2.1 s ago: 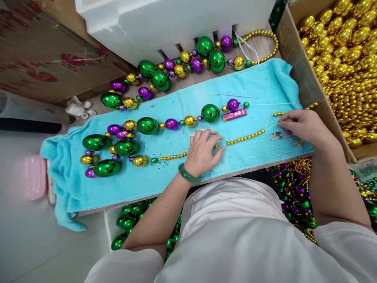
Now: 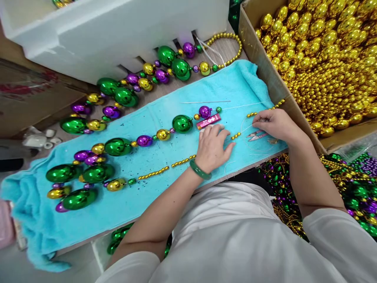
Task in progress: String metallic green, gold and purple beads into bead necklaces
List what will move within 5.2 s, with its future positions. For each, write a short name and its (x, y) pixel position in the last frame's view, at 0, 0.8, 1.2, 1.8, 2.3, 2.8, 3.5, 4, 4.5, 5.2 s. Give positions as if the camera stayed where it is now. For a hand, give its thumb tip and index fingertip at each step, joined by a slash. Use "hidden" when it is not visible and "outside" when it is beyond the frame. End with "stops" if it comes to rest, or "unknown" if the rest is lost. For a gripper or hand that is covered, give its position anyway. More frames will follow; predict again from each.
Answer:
green, gold and purple bead necklace: (100, 157) (100, 158) (96, 160) (90, 163) (89, 162) (95, 161) (93, 161) (94, 162) (94, 162) (91, 162)
pink thread snips: (258, 136) (258, 136) (258, 136) (258, 136) (262, 131) (276, 101) (280, 108) (228, 137) (224, 134) (216, 147)
left hand: (233, 144)/(230, 136) (233, 136)/(234, 137) (224, 133)/(227, 135) (211, 132)/(210, 133) (204, 132)/(203, 132) (185, 144)/(186, 144) (230, 135)/(232, 138) (215, 142)/(217, 143) (210, 142)/(207, 143) (203, 137)/(201, 139)
right hand: (255, 124)/(254, 127) (257, 124)/(254, 125) (249, 123)/(244, 123) (276, 120)/(269, 116) (263, 133)/(265, 132) (275, 107)/(276, 98) (275, 113)/(270, 113) (226, 142)/(224, 131) (222, 137)/(220, 138) (214, 140)/(214, 152)

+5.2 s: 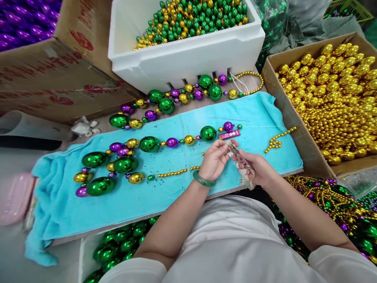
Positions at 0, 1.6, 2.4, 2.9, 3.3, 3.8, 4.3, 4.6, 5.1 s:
green, gold and purple bead necklace: (133, 151) (132, 152) (171, 139) (136, 153) (122, 165) (120, 167) (125, 164) (127, 162) (125, 161)
pink thread snips: (239, 156) (253, 146) (255, 141) stops
single small gold bead: hidden (246, 144) (250, 193) hidden hidden hidden hidden hidden hidden
left hand: (230, 145)/(226, 147) (230, 146)/(226, 148) (228, 145)/(225, 145) (247, 165)/(247, 166) (248, 177)/(254, 177) (206, 172)/(210, 165) (195, 171)/(199, 169) (195, 170)/(198, 167) (192, 170)/(197, 165)
right hand: (237, 149)/(234, 160) (249, 144)/(247, 142) (252, 193)/(248, 188) unknown

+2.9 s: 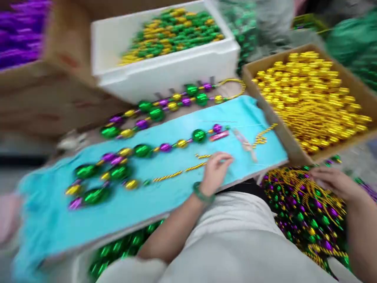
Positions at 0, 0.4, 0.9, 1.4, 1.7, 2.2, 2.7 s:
green, gold and purple bead necklace: (125, 160) (112, 172) (110, 174) (115, 172) (117, 170) (115, 169) (89, 181)
left hand: (231, 160)/(232, 161) (232, 169)/(238, 169) (195, 171)/(199, 165) (186, 173)/(190, 170) (186, 171)/(189, 168) (183, 171)/(188, 166) (208, 173)/(214, 167)

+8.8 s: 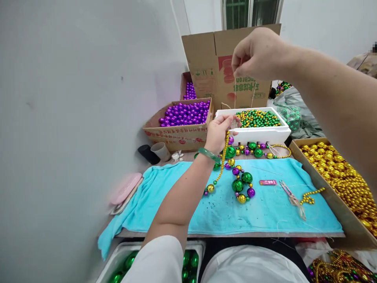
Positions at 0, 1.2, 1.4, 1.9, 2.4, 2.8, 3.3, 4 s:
pink thread snips: (290, 193) (290, 193) (290, 193) (291, 192) (295, 183) (282, 178) (271, 177) (291, 178)
left hand: (234, 116)/(236, 119) (243, 139)/(245, 142) (261, 168)/(259, 169) (256, 169)/(253, 171) (251, 164)/(250, 166) (256, 162)/(250, 166) (258, 170)/(251, 173) (255, 168)/(253, 171)
right hand: (236, 77)/(235, 78) (301, 127)/(306, 131) (298, 165)/(300, 164) (289, 191)/(293, 194) (294, 186)/(297, 188) (278, 179)/(274, 178) (268, 169)/(262, 178) (284, 178)/(284, 177)

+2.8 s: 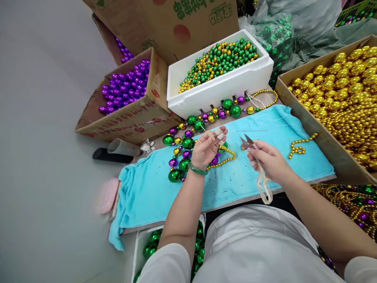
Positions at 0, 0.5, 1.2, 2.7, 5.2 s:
green, gold and purple bead necklace: (191, 155) (190, 156) (188, 156) (184, 164) hidden
pink thread snips: (252, 149) (237, 153) (272, 136) (280, 146) (280, 146)
left hand: (216, 136)/(213, 142) (218, 147)/(215, 151) (218, 144)/(218, 148) (195, 143)/(197, 146) unknown
right hand: (248, 150)/(246, 148) (232, 142)/(229, 153) (263, 139)/(265, 136) (201, 147)/(198, 150) unknown

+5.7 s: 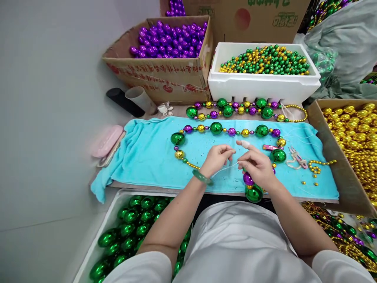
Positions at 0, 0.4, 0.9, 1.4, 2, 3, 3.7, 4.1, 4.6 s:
left hand: (235, 151)/(234, 155) (235, 159)/(235, 164) (236, 160)/(237, 163) (237, 157)/(235, 156) (236, 151)/(237, 150) (232, 139)/(229, 144) (231, 141)/(229, 144) (231, 150)/(233, 144) (229, 148)/(234, 144)
right hand: (240, 161)/(240, 165) (235, 163)/(233, 167) (239, 152)/(241, 156) (238, 151)/(239, 154) (237, 154)/(237, 158) (235, 152)/(230, 148) (227, 155)/(224, 158) (232, 146)/(233, 150) (231, 146)/(232, 150)

